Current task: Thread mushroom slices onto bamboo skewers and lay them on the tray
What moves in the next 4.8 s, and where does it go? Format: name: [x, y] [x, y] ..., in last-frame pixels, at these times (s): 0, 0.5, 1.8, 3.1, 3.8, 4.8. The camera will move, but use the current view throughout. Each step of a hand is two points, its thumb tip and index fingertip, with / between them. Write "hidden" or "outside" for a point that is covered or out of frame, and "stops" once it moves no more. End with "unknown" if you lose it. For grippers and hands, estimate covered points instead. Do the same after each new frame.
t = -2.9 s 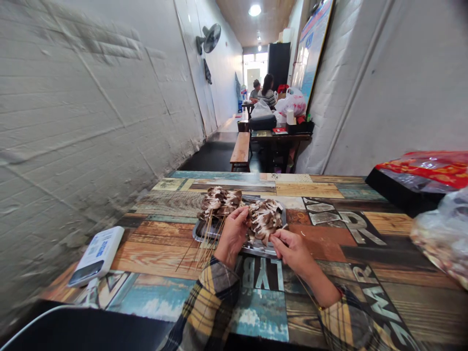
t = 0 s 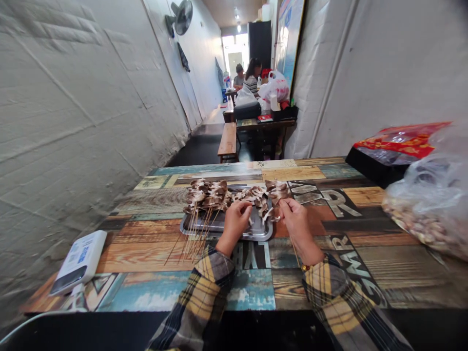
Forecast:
bamboo skewer with mushroom slices: [279, 197] [273, 196] [264, 202] [257, 205] [250, 212] [249, 216]
brown and white mushroom slice: hidden [258, 210] [243, 202] [237, 202] stops
left hand: [254, 209]/[254, 207] [260, 213]/[263, 213] [242, 205]/[239, 201] [240, 205]/[238, 202] [234, 202]/[231, 200] [233, 202]/[234, 194]
right hand: [280, 200]/[278, 208] [277, 201]/[275, 211] [266, 207]/[266, 217] [261, 213]/[263, 222] [256, 220]/[259, 230] [255, 223]/[258, 232]

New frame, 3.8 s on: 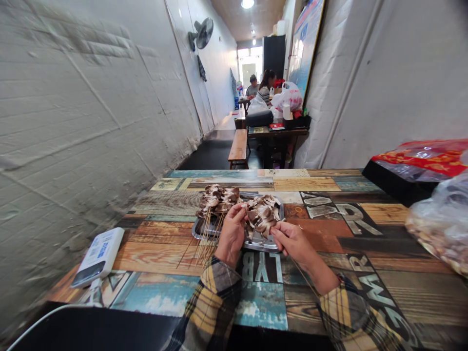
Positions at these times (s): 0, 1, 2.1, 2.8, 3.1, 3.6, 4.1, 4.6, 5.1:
left hand: [248, 209]/[244, 206] [247, 208]/[249, 201] [246, 209]/[245, 207] [247, 209]/[246, 208] [248, 209]/[246, 210] [254, 211]/[253, 214] [248, 207]/[253, 206] [252, 210]/[253, 211] [254, 212]/[252, 216]

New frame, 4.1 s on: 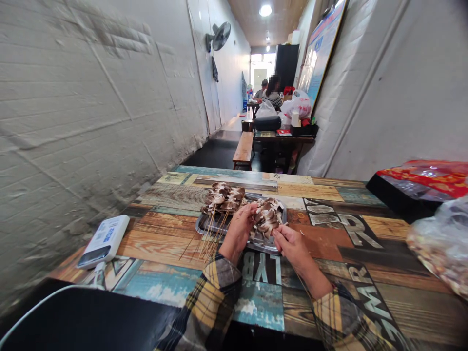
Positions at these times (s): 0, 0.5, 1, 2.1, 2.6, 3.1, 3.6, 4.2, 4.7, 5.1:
bamboo skewer with mushroom slices: [266, 222] [263, 227] [263, 227] [277, 215] [284, 211] [278, 216] [267, 222] stops
brown and white mushroom slice: hidden hidden hidden hidden [264, 226] [259, 210] [254, 207] stops
left hand: [254, 207]/[258, 206] [258, 210]/[258, 211] [259, 212]/[256, 216] [254, 208]/[255, 208] [260, 228]/[269, 228] [262, 212]/[260, 213] [254, 208]/[252, 205] [255, 208]/[251, 208] [255, 209]/[249, 207] [253, 209]/[247, 205]
right hand: [273, 230]/[274, 242] [269, 235]/[267, 243] [269, 236]/[268, 245] [281, 223]/[279, 231] [286, 220]/[284, 228] [282, 223]/[280, 231] [273, 232]/[276, 246] stops

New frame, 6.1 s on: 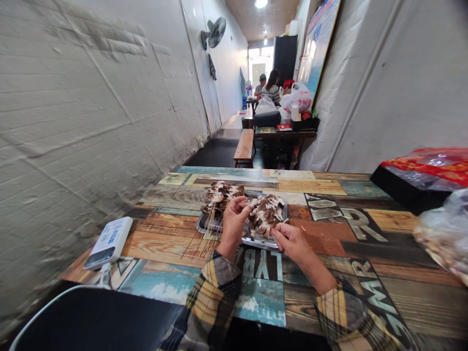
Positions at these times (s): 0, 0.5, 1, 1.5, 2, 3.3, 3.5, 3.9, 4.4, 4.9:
bamboo skewer with mushroom slices: [264, 220] [265, 220] [264, 221] [263, 223] [265, 222] [288, 207] [287, 207] [272, 216] stops
brown and white mushroom slice: hidden hidden hidden hidden hidden hidden [276, 217] [255, 202] stops
left hand: [251, 205]/[246, 199] [254, 208]/[250, 198] [255, 207]/[254, 208] [256, 209]/[254, 211] [260, 212]/[256, 216] [282, 226]/[283, 226] [277, 220]/[276, 221] [255, 203]/[253, 202] stops
right hand: [271, 231]/[273, 242] [272, 229]/[275, 242] [270, 230]/[272, 241] [270, 232]/[270, 241] [271, 231]/[272, 242] [292, 214]/[291, 224] [291, 215]/[291, 225] [278, 227]/[282, 238] stops

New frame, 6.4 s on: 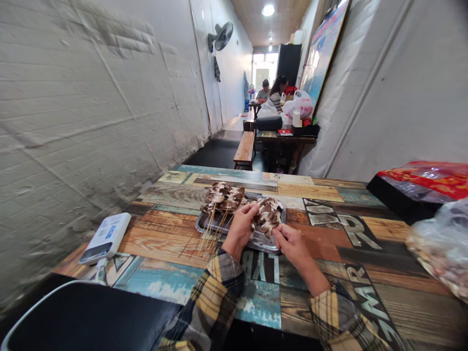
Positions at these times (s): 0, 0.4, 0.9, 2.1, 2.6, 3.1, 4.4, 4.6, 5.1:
bamboo skewer with mushroom slices: [267, 218] [265, 219] [269, 216] [292, 205] [293, 203] [289, 204] [265, 219] stops
brown and white mushroom slice: hidden hidden hidden hidden hidden [270, 215] [253, 204] stops
left hand: [260, 206]/[260, 207] [259, 206]/[258, 209] [257, 204]/[260, 204] [276, 227]/[281, 224] [274, 221]/[277, 221] [272, 222]/[271, 220] [251, 204]/[250, 202] [251, 205]/[251, 203] [253, 207]/[253, 205]
right hand: [273, 230]/[275, 242] [272, 231]/[275, 244] [276, 228]/[278, 241] [296, 215]/[295, 224] [297, 215]/[295, 224] [293, 216]/[292, 226] [273, 231]/[278, 244] stops

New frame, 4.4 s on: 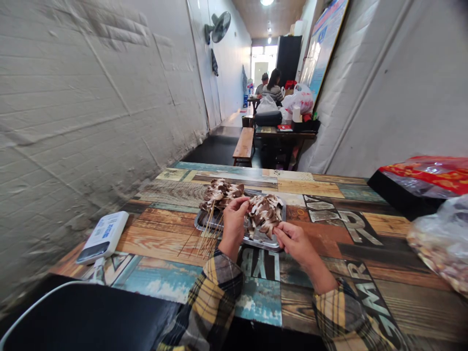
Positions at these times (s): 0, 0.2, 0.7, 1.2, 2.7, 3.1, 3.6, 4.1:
bamboo skewer with mushroom slices: [265, 216] [265, 216] [266, 216] [265, 217] [264, 216] [260, 215] [285, 226] [295, 230]
left hand: [250, 202]/[249, 199] [251, 203]/[250, 200] [252, 204]/[253, 203] [251, 202]/[252, 202] [252, 203]/[256, 204] [252, 206]/[253, 206] [270, 218]/[265, 209] [199, 233]/[201, 220]
right hand: [273, 229]/[278, 242] [273, 229]/[277, 242] [274, 229]/[278, 242] [273, 228]/[276, 240] [269, 231]/[274, 243] [272, 240]/[270, 242] [298, 265]/[293, 266] [302, 274]/[297, 274]

